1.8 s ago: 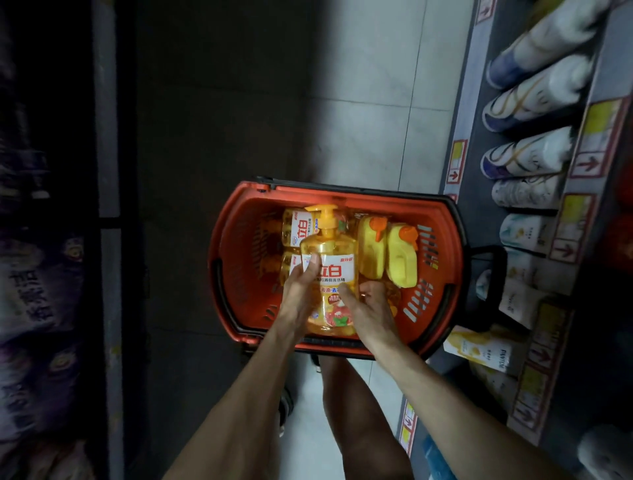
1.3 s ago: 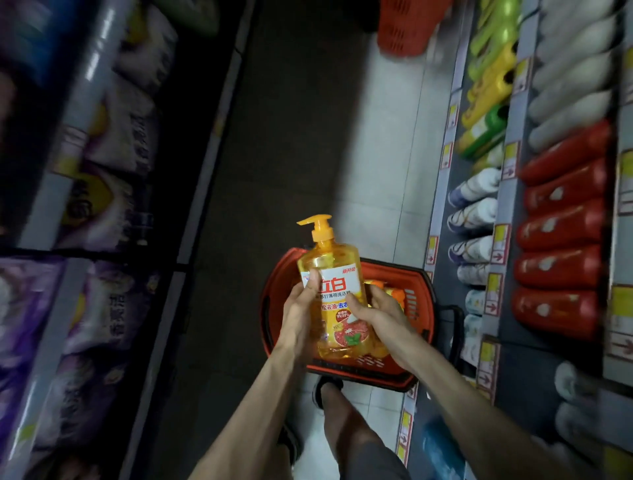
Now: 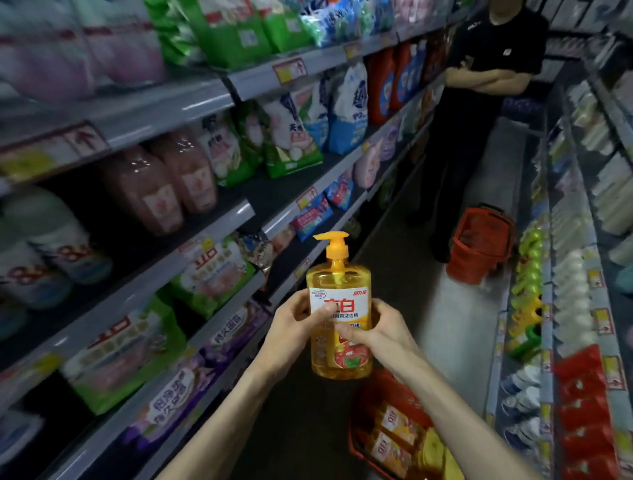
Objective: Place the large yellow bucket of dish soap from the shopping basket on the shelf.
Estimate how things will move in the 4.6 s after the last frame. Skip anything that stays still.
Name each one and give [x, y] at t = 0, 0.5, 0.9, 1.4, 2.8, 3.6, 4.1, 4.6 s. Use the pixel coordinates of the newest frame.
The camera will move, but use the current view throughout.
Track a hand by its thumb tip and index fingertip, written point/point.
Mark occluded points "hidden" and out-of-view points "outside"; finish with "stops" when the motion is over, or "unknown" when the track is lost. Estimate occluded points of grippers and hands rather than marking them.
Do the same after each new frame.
orange pump bottle of dish soap: [339, 317] [294, 333] [233, 471] hidden hidden hidden hidden hidden
left hand: [333, 304]/[326, 290] [276, 316]/[264, 305] [193, 456]/[183, 437] unknown
right hand: [333, 328]/[350, 303] [281, 343]/[282, 307] [218, 471]/[205, 416] unknown

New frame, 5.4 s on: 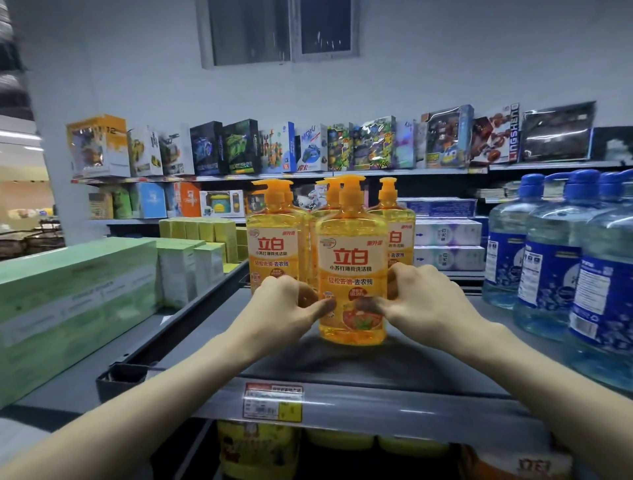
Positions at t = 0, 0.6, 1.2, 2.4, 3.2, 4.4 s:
orange pump bottle of dish soap: [352, 274] [332, 261] [332, 259] [341, 272] hidden hidden
left hand: [331, 299]/[326, 303] [321, 292]/[308, 298] [321, 293]/[308, 296] outside/[624, 409] unknown
right hand: [354, 299]/[374, 285] [343, 282]/[353, 273] [344, 280]/[356, 271] outside unknown

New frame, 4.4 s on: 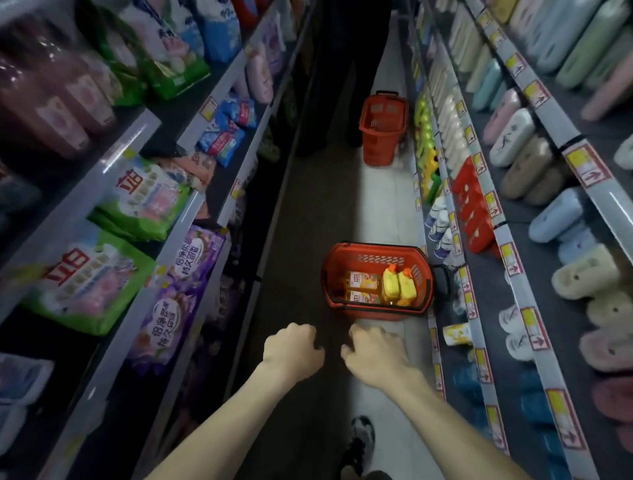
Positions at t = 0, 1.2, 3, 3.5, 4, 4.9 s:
orange pump bottle of dish soap: hidden [398, 240] [399, 290] [405, 268] [405, 239] [412, 115]
left hand: [320, 346]/[311, 344] [368, 253]/[366, 257] [396, 304]/[397, 307] [400, 281]/[402, 287] [400, 251]/[398, 256] [418, 139]/[412, 117]
right hand: [344, 342]/[354, 334] [387, 251]/[392, 256] unknown

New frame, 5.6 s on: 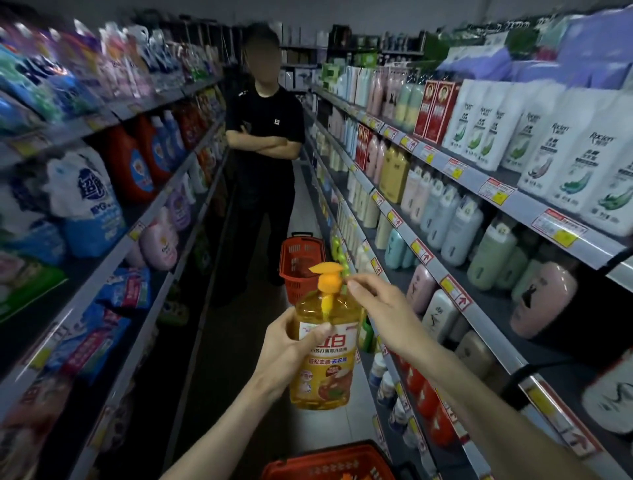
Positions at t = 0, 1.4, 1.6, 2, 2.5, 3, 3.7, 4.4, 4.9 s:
orange pump bottle of dish soap: [325, 346] outside hidden hidden hidden hidden hidden hidden hidden
left hand: [329, 330]/[322, 314] outside unknown
right hand: [350, 284]/[341, 281] outside unknown

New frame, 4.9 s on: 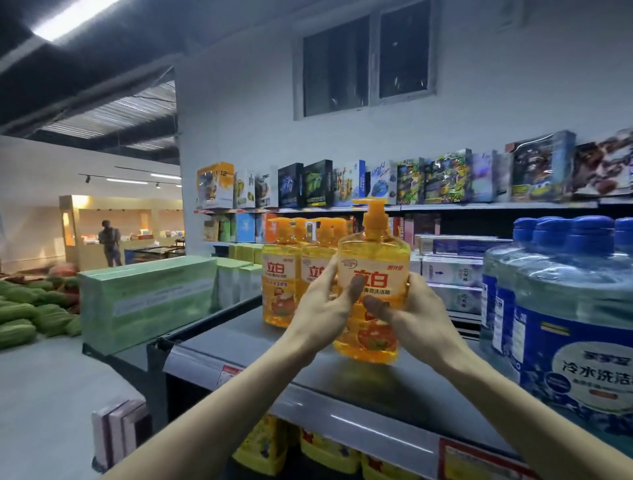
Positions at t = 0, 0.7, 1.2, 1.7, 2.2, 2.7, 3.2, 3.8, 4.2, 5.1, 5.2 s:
orange pump bottle of dish soap: [372, 294] [387, 308] [389, 300] [387, 293] [389, 295] [387, 298] [387, 298] [387, 298] hidden hidden hidden
left hand: [364, 273]/[355, 250] [359, 300]/[361, 280] [351, 329]/[357, 314] [348, 330]/[352, 308] [343, 342]/[348, 306] [331, 350]/[337, 323] [487, 443]/[475, 381] unknown
right hand: [362, 297]/[377, 276] [364, 310]/[385, 292] [368, 313]/[387, 304] [378, 309]/[392, 303] [373, 309]/[396, 314] [369, 350]/[398, 343] [519, 447]/[547, 427] unknown

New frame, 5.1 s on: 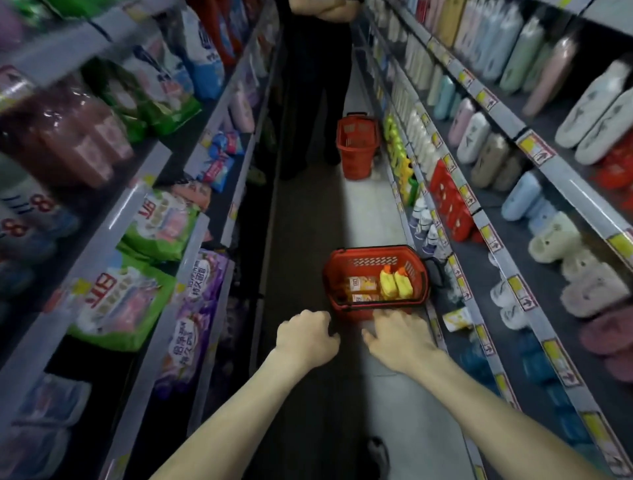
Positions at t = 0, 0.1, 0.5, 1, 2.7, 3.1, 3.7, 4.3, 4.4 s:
yellow dish soap jug with orange cap: [388, 284] [388, 284] [388, 284] [388, 284] [386, 276] [388, 273] [392, 249] [381, 176] [379, 167]
left hand: [337, 333]/[326, 322] [349, 322]/[337, 313] [363, 292]/[356, 294] [361, 250]/[358, 254] [390, 284]/[390, 288] [391, 279]/[392, 282] [392, 254]/[396, 254] [375, 192]/[366, 189] [374, 180]/[365, 174]
right hand: [363, 327]/[376, 320] [375, 316]/[385, 310] [386, 288]/[394, 285] [373, 253]/[381, 254] [387, 285]/[387, 288] [387, 282]/[389, 287] [392, 256]/[394, 260] [383, 176]/[388, 178] [382, 161]/[387, 162]

